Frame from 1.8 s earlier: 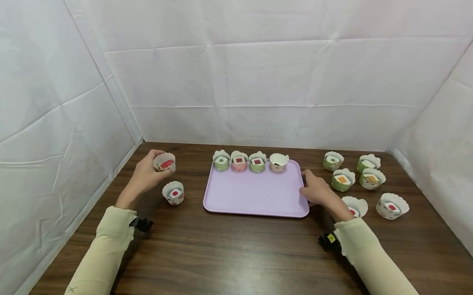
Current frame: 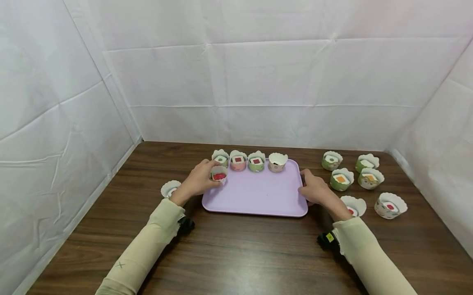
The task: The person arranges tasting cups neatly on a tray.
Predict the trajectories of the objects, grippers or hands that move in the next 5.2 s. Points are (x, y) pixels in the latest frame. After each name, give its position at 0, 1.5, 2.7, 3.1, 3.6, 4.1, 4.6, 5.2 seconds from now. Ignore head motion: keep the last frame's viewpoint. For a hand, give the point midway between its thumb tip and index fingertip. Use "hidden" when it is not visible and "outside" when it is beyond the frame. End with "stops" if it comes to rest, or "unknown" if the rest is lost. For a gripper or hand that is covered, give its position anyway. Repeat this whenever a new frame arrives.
left hand: (224, 173) (222, 166) (179, 171) (179, 183) (182, 188) (182, 190) (183, 185) (186, 181)

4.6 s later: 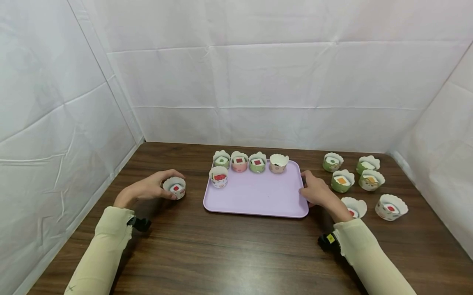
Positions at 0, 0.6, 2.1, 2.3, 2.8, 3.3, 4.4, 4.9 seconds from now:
floral paper cup with red-centered sushi roll: (174, 188) (177, 184) (197, 172) (201, 169) (219, 163) (235, 166) (239, 175) (240, 176)
left hand: (185, 185) (188, 181) (207, 169) (212, 166) (229, 161) (243, 164) (246, 173) (243, 172)

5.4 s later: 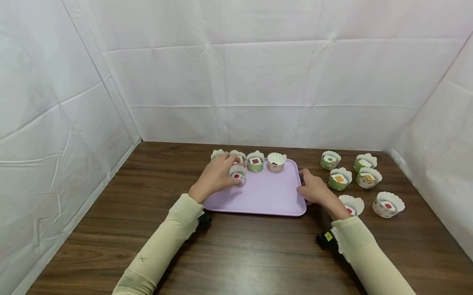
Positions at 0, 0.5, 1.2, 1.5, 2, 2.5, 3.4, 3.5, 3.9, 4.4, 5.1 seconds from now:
left hand: (243, 172) (230, 165) (214, 177) (215, 178) (215, 182) stops
right hand: (298, 178) (298, 178) (298, 178) (298, 179) (298, 178) (299, 178) (309, 166) (314, 163) (343, 154) (376, 167) (396, 198)

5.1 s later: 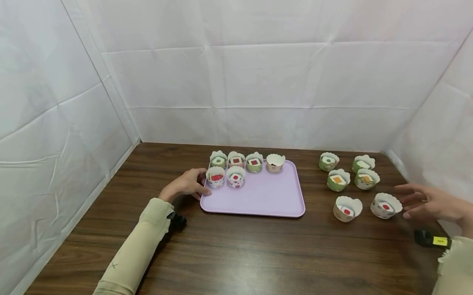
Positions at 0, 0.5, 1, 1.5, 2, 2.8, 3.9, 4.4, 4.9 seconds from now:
white paper cup with red-centered sushi roll: (386, 206) (386, 206) (386, 206) (386, 206) (390, 202) (381, 185) (333, 176) (306, 175) (279, 170)
right hand: (394, 199) (387, 203) (385, 204) (383, 203) (387, 201) (377, 184) (329, 173) (303, 173) (278, 169)

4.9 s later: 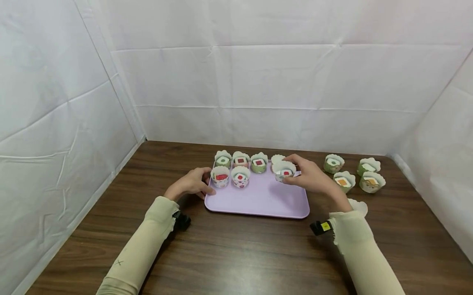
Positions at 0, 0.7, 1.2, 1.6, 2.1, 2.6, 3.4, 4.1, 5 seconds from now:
white paper cup with red-centered sushi roll: (284, 171) (261, 176) stops
right hand: (283, 170) (262, 173) (262, 176) (262, 175) (265, 177) (272, 171) (313, 177) (335, 199) (346, 209)

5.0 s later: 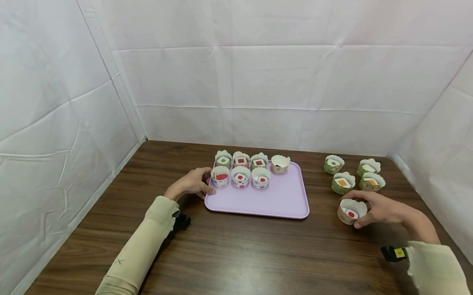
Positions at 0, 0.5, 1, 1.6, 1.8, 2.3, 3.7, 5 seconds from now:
beige paper cup with red-centered sushi roll: (352, 212) (353, 210) (353, 209) (346, 204) (341, 202) (326, 192) (282, 179) (282, 180)
right hand: (345, 209) (345, 207) (343, 206) (337, 199) (332, 196) (318, 189) (281, 175) (287, 174)

